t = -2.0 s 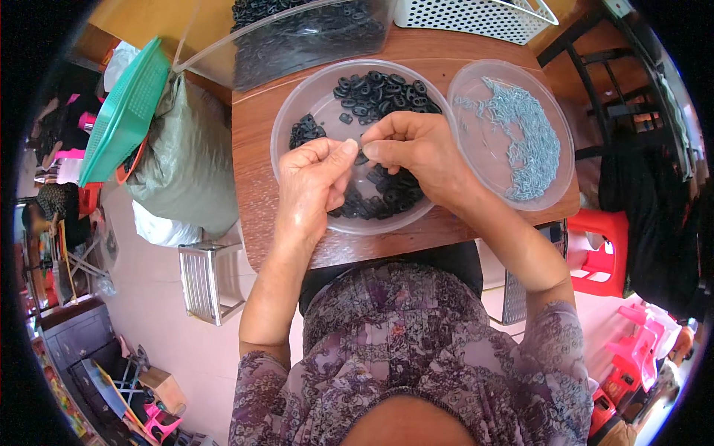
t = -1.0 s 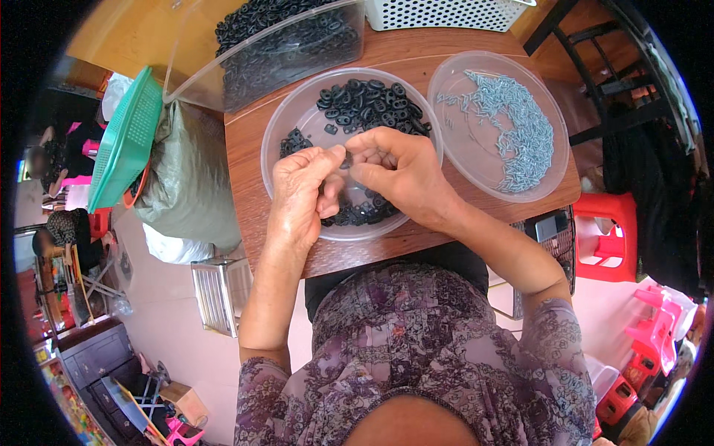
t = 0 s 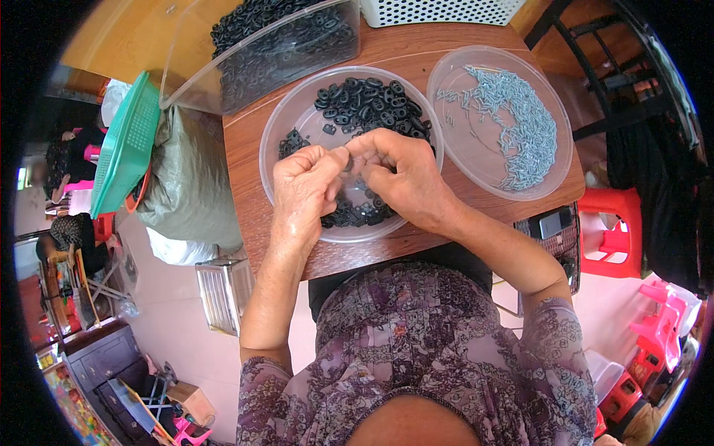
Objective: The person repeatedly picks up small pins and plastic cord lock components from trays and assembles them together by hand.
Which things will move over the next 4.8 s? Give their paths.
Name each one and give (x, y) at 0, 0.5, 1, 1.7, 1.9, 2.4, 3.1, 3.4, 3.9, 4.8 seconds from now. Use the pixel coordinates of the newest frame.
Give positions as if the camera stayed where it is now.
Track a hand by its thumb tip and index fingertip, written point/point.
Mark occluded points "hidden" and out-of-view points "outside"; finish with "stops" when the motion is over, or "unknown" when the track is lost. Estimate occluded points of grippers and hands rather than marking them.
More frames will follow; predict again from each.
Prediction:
small square black cord lock insert: (348, 164) (352, 167) (345, 164) (351, 165) hidden hidden hidden (323, 179) (328, 172) (336, 170)
small silver metal pin: hidden hidden hidden hidden hidden (359, 153) (352, 163) (369, 150) (362, 159) (340, 167)
left hand: (342, 151)/(331, 178) (345, 152)/(335, 180) (341, 154)/(331, 180) (345, 158)/(332, 180) (352, 159)/(339, 176) (351, 153)/(364, 154) (342, 161)/(343, 171) (318, 153)/(338, 151) (329, 172)/(342, 158) (331, 164)/(339, 168)
right hand: (367, 168)/(356, 157) (364, 163)/(354, 158) (363, 172)/(348, 155) (379, 150)/(371, 143) (376, 149)/(366, 141) (369, 141)/(360, 125) (365, 162)/(363, 158) (380, 146)/(380, 146) (375, 156)/(375, 155) (355, 173)/(362, 175)

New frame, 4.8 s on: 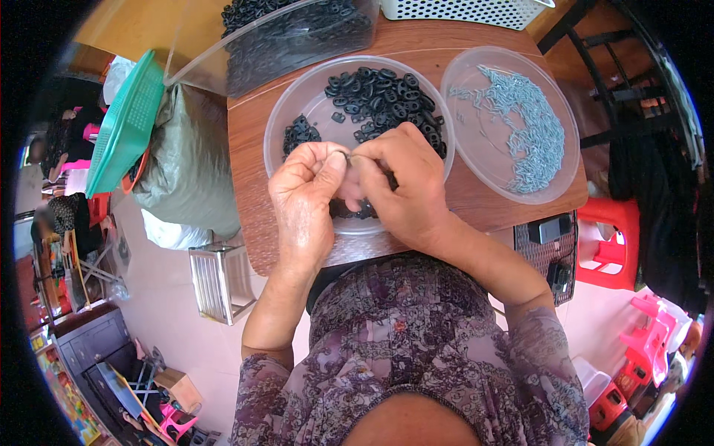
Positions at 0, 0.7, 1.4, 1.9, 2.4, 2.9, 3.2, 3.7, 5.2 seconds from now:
small square black cord lock insert: (345, 159) (340, 169) (341, 171) (326, 164) (313, 167) (322, 167) (330, 168) (339, 174) (339, 180)
small silver metal pin: (349, 156) (350, 167) (346, 168) (330, 160) (319, 160) (327, 160) (335, 162) hidden hidden
left hand: (340, 153)/(348, 157) (339, 167)/(343, 164) (339, 170)/(346, 169) (324, 161)/(329, 153) (310, 165)/(312, 152) (319, 164)/(322, 148) (322, 163)/(327, 152) (331, 170)/(335, 160) (331, 177)/(324, 161)
right hand: (364, 164)/(372, 166) (363, 164)/(362, 170) (356, 170)/(359, 177) (356, 145)/(359, 144) (373, 159)/(369, 152) (358, 150)/(348, 137) (349, 158)/(342, 157) (352, 153)/(343, 151) (350, 145)/(350, 147)

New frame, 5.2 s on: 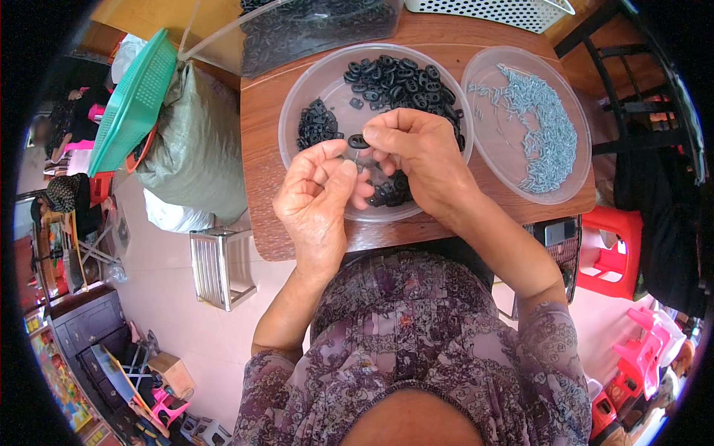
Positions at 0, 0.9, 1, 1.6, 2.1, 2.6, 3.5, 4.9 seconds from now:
oval black cord lock shell: (358, 142) (352, 145) (352, 147) (353, 152) (360, 152) (361, 158) (377, 161) hidden
left hand: (347, 162)/(341, 146) (343, 163)/(335, 141) (345, 164)/(337, 143) (348, 158)/(342, 138) (351, 159)/(352, 135) (348, 164)/(347, 141) (360, 165)/(362, 142) (340, 129)/(346, 124)
right hand: (369, 131)/(368, 133) (365, 141)/(367, 140) (367, 144)/(368, 144) (368, 149)/(366, 146) (366, 174)/(367, 139) (368, 172)/(370, 144) (389, 167)/(390, 147) (505, 125)/(506, 120)

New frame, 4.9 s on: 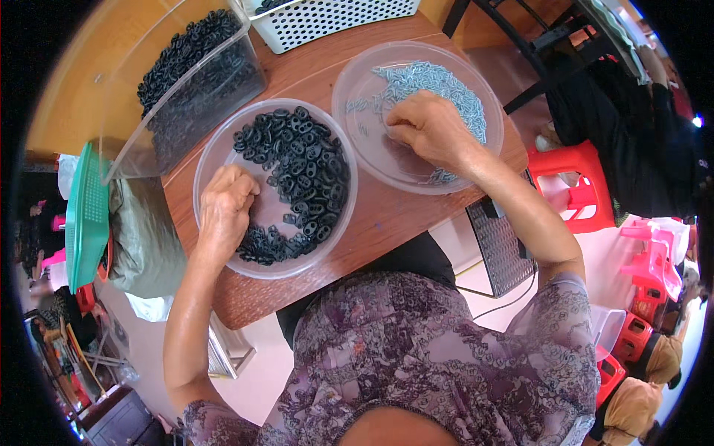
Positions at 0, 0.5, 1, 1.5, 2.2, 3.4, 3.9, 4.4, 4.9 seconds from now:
small square black cord lock insert: hidden hidden hidden (277, 192) (275, 207) (272, 213) (276, 215) stops
small silver metal pin: hidden hidden (324, 175) (302, 190) (273, 212) hidden (275, 221) stops
left hand: (248, 195)/(251, 190) (255, 190)/(254, 182) (277, 206)/(271, 192) (274, 202)/(259, 182) (262, 212)/(265, 205) (263, 217)/(267, 217) (266, 220)/(271, 221) (266, 218)/(273, 224) (270, 224)/(276, 226)
right hand: (397, 126)/(398, 121) (394, 138)/(397, 135) (337, 173)/(336, 165) (282, 206)/(284, 206) (284, 214)/(281, 210) unknown

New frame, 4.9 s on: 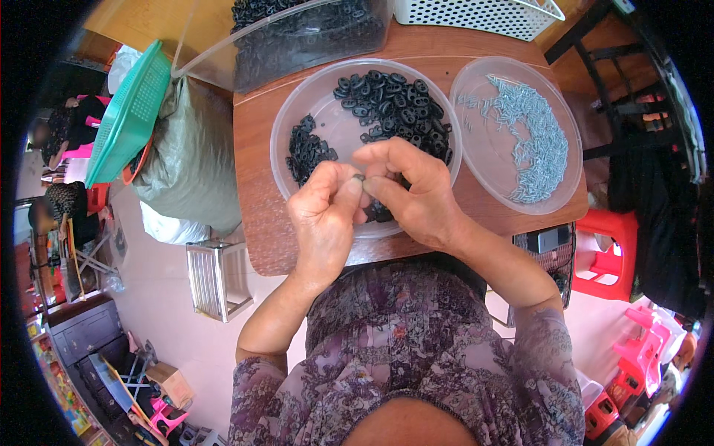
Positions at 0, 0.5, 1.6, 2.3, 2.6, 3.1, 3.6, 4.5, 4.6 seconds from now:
small square black cord lock insert: (359, 178) (340, 167) (333, 156) (326, 168) (339, 171) (344, 165) (356, 172) stops
small silver metal pin: (365, 178) (345, 164) (340, 152) (333, 161) (345, 164) (348, 157) (360, 164) hidden hidden
oval black cord lock shell: hidden hidden (350, 156) (359, 167) (364, 166) (365, 159) (363, 151) (358, 164) (358, 163)
left hand: (354, 180)/(361, 184) (339, 167)/(344, 161) (329, 157)/(334, 151) (323, 168)/(326, 161) (333, 171)/(336, 164) (335, 164)/(337, 160) (350, 170)/(349, 159) (353, 174)/(339, 155) (353, 173)/(341, 154)
right hand: (375, 179)/(363, 162) (368, 124)/(366, 113) (358, 159)/(349, 147) (368, 174)/(367, 156) (372, 175)/(370, 158) (376, 155)/(367, 149) (376, 143)/(371, 145) (370, 166)/(366, 162) (372, 165)/(368, 161)

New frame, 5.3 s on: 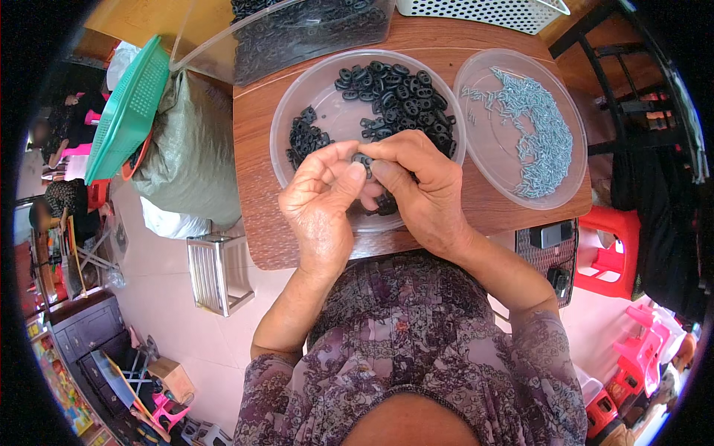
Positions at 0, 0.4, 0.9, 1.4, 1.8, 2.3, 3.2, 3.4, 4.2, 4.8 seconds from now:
oval black cord lock shell: (361, 162) (364, 157) (360, 164) (361, 167) (360, 174) (357, 176) (363, 158) (363, 161) (358, 161) hidden
left hand: (359, 164)/(355, 144) (353, 164)/(353, 141) (347, 172)/(346, 152) (344, 172)/(346, 153) (344, 179)/(349, 161) (341, 181)/(346, 169) (354, 165)/(353, 142) (354, 172)/(349, 149) (342, 167)/(344, 150) (358, 129)/(371, 118)
right hand: (379, 167)/(373, 153) (375, 178)/(374, 150) (366, 183)/(371, 156) (360, 190)/(369, 160) (364, 190)/(371, 163) (360, 192)/(364, 167) (370, 170)/(374, 148) (366, 174)/(373, 151) (368, 170)/(369, 158) outside

